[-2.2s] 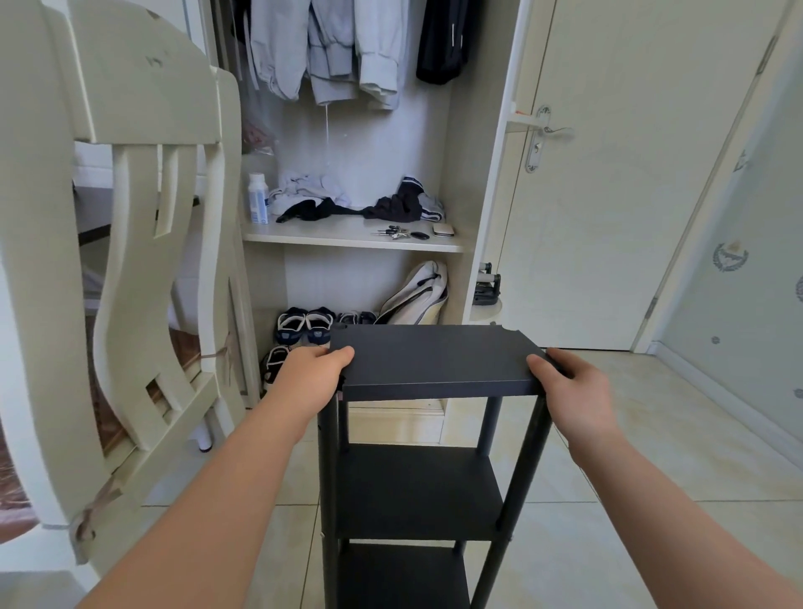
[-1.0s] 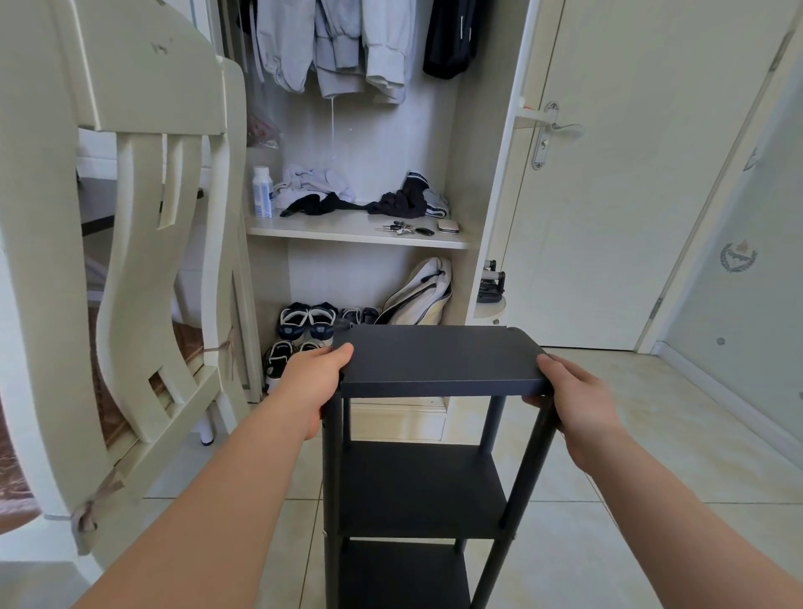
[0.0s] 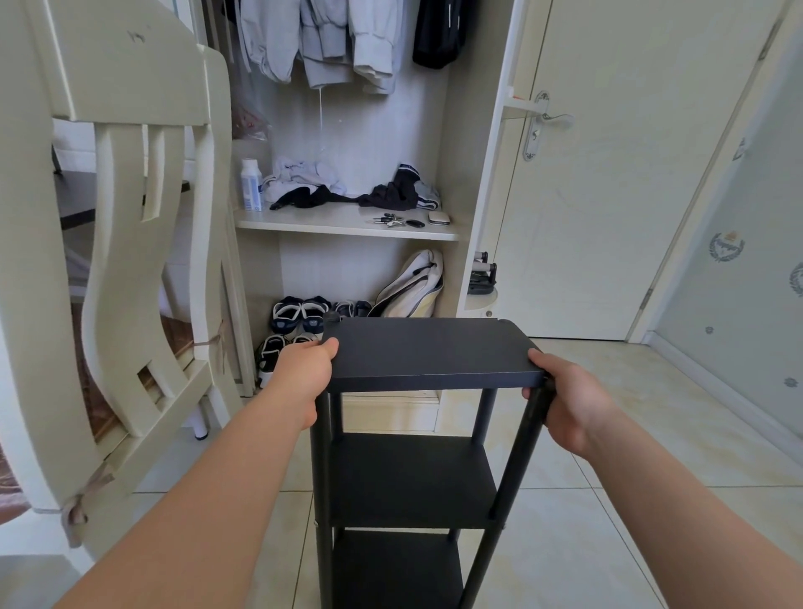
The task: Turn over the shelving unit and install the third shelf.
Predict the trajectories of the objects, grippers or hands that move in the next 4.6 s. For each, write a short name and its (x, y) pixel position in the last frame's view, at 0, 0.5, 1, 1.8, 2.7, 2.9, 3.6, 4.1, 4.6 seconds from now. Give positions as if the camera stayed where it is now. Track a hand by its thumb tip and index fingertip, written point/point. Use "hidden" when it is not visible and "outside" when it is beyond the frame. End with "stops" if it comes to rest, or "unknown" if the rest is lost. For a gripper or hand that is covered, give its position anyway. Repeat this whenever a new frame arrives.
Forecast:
black shelf panel: (430, 352) (430, 352) (429, 352) (427, 350) (429, 363) stops
left hand: (336, 341)/(342, 345) (334, 342)/(339, 350) (347, 352)/(348, 343) (346, 356)/(344, 343) (336, 356)/(343, 360) (340, 357)/(347, 360) (340, 356)/(349, 360) (340, 355)/(349, 360) (341, 360)/(348, 377)
right hand: (522, 356)/(518, 363) (524, 356)/(518, 366) (523, 363)/(526, 378) (523, 367)/(519, 375) (521, 374)/(523, 387) (519, 374)/(523, 388) (521, 375)/(514, 390) (519, 376)/(514, 391) (523, 374)/(524, 392)

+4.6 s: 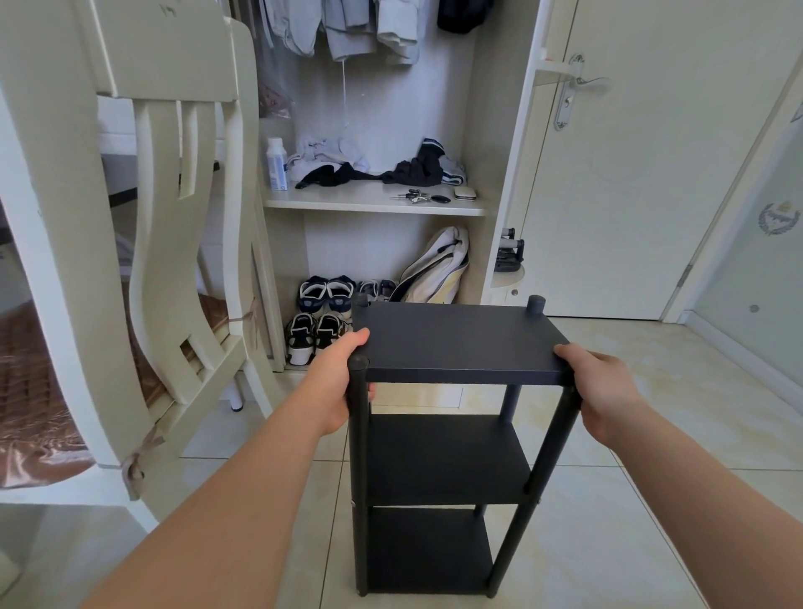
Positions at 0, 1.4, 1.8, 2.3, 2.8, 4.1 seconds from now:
black shelf panel: (460, 342) (462, 361) (462, 361) (463, 358) stops
left hand: (371, 332)/(378, 349) (377, 367)/(381, 375) (382, 326)/(389, 353) (381, 374)/(373, 362) (364, 358)/(370, 362) (408, 417)/(398, 441)
right hand: (555, 347)/(555, 365) (554, 355)/(556, 361) (554, 350)/(558, 369) (556, 360)/(565, 379) (573, 364)/(565, 367) (534, 395)/(530, 357)

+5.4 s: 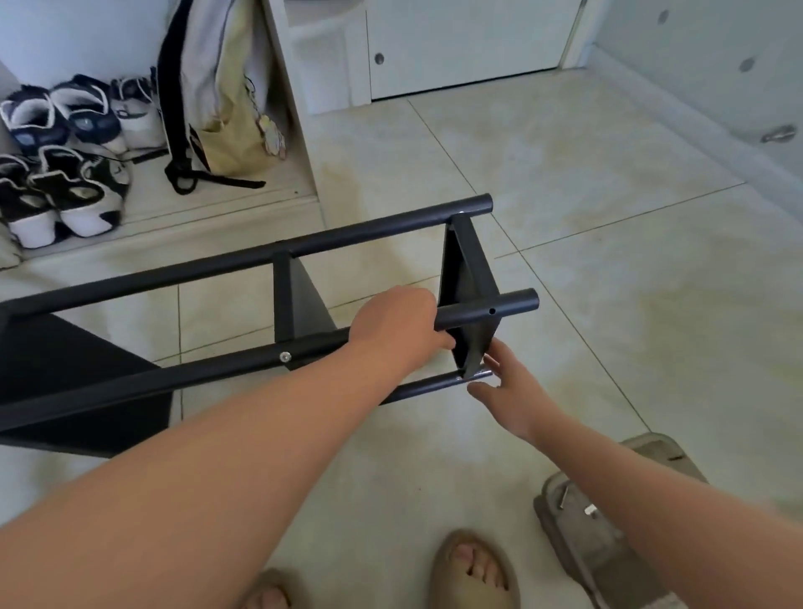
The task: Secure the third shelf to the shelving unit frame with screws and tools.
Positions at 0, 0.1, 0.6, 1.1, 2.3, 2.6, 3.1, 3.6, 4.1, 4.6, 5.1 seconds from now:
black shelving unit frame: (296, 320) (302, 328) (301, 315) (313, 347) (263, 357) (261, 362) (261, 362) (261, 362) (261, 362) (244, 326) (241, 319)
black shelf panel: (469, 286) (464, 298) (458, 295) (441, 299) (401, 311) (407, 306) (407, 306) (407, 306) (407, 306) (414, 322) (410, 295)
silver screw: hidden hidden hidden hidden hidden hidden hidden hidden hidden (475, 348) (435, 341)
left hand: (452, 333)/(424, 328) (449, 343)/(425, 336) (400, 344)/(385, 295) (261, 388)/(232, 394) (257, 399)/(247, 329) (436, 438)/(452, 396) (531, 509)/(563, 486) (545, 511)/(560, 492) (506, 449)/(525, 430) (416, 303)/(396, 325) (430, 306)/(415, 328)
right hand: (472, 382)/(479, 336) (469, 390)/(474, 343) (487, 367)/(475, 341) (445, 333)/(431, 322) (446, 375)/(433, 326) (575, 449)/(555, 426) (597, 504)/(583, 489) (576, 508)/(567, 494) (600, 478)/(583, 461) (488, 343)/(483, 346) (453, 355)/(444, 350)

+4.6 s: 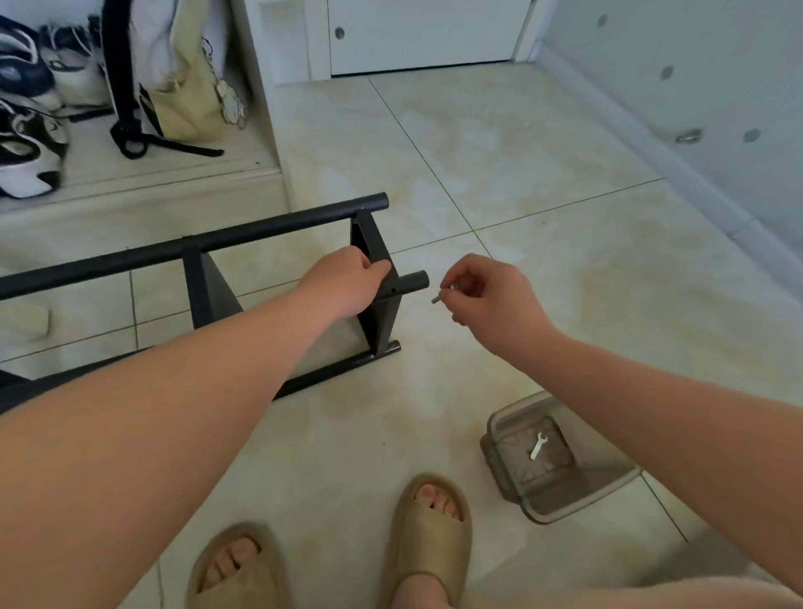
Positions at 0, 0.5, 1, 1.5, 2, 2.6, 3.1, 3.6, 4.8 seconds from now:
black shelf panel: (380, 286) (376, 263) stops
silver screw: (438, 298) (402, 297) (397, 300) (397, 301) hidden hidden hidden hidden hidden
left hand: (384, 264)/(366, 285) (396, 269)/(381, 291) (396, 278)/(384, 298) (395, 280)/(384, 302) (396, 281)/(385, 299) (393, 278)/(384, 297) (394, 277)/(386, 297) (394, 278)/(387, 297) (387, 282)/(386, 300)
right hand: (448, 294)/(445, 295) (418, 309)/(410, 304) (407, 313)/(400, 309) (408, 312)/(404, 311) (403, 309)/(405, 310) (401, 297)/(406, 310) (396, 303)/(407, 307) stops

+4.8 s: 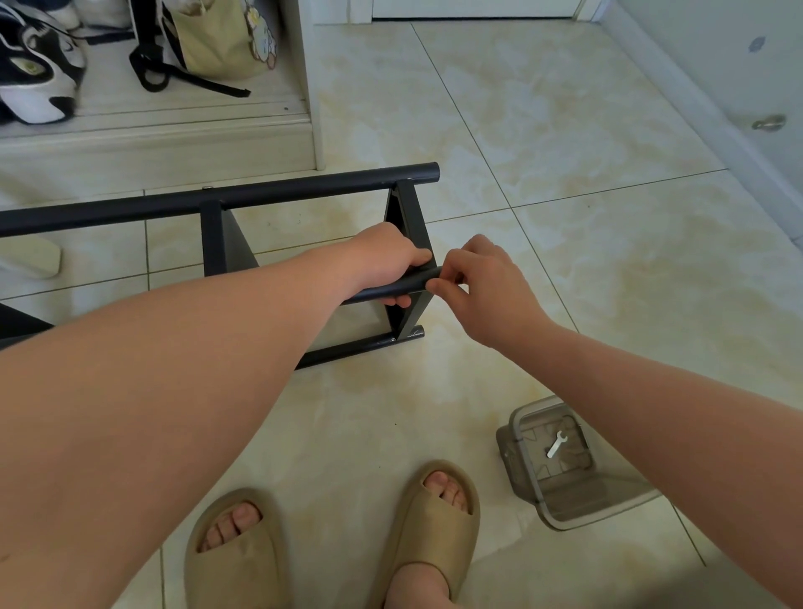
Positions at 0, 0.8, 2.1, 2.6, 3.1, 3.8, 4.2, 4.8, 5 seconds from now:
black shelving unit frame: (227, 245) (226, 247) (225, 244) (225, 245) (227, 251) (229, 259) (241, 265) (325, 342) (325, 342)
black shelf panel: (410, 239) (411, 240) (413, 238) (410, 238) (413, 243) (419, 260) (427, 263) (424, 278) (424, 278)
silver screw: hidden hidden hidden (430, 287) (433, 292) (439, 314) (448, 313) stops
left hand: (422, 256)/(419, 276) (428, 255)/(417, 275) (428, 253)/(419, 277) (424, 256)/(411, 277) (429, 261)/(417, 284) (433, 281)/(423, 302) (441, 279)/(431, 302) (496, 260)/(485, 268) (547, 369)/(540, 365)
right hand: (431, 280)/(447, 289) (426, 284)/(448, 290) (420, 289)/(453, 285) (424, 289)/(443, 284) (429, 295)/(449, 292) (436, 320)/(469, 313) (449, 312)/(460, 298) (540, 354)/(540, 299) (589, 423)/(586, 360)

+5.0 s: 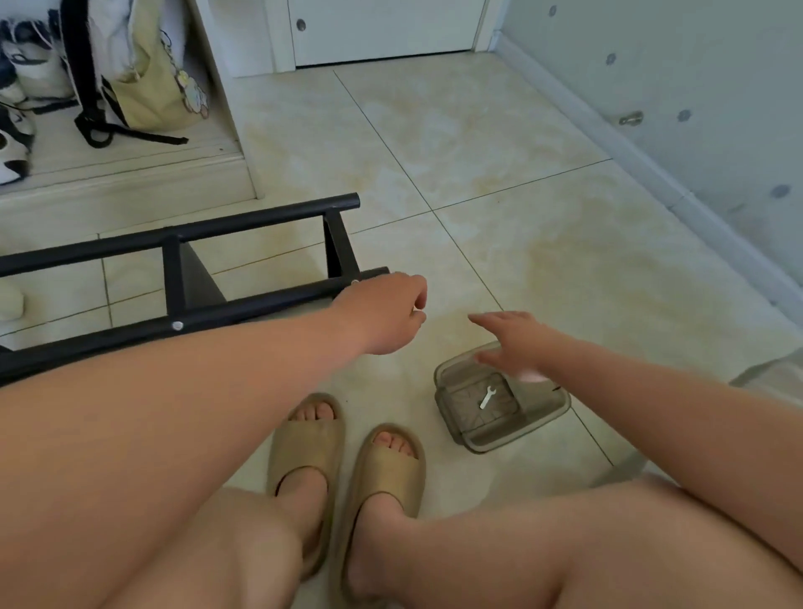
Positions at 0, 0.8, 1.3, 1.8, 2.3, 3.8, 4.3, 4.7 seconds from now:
left hand: (420, 308)/(419, 308) (437, 398)/(448, 387) (445, 389)/(447, 385) (449, 386)/(453, 385) (447, 387)/(450, 385) (445, 386)/(450, 385) (447, 386)/(448, 385) (439, 359)/(449, 355)
right hand: (471, 351)/(469, 308) (499, 400)/(495, 391) (512, 386)/(504, 382) (508, 404)/(500, 401) (457, 408)/(452, 401) (455, 387)/(450, 381) (459, 385)/(454, 382) (493, 350)/(489, 346)

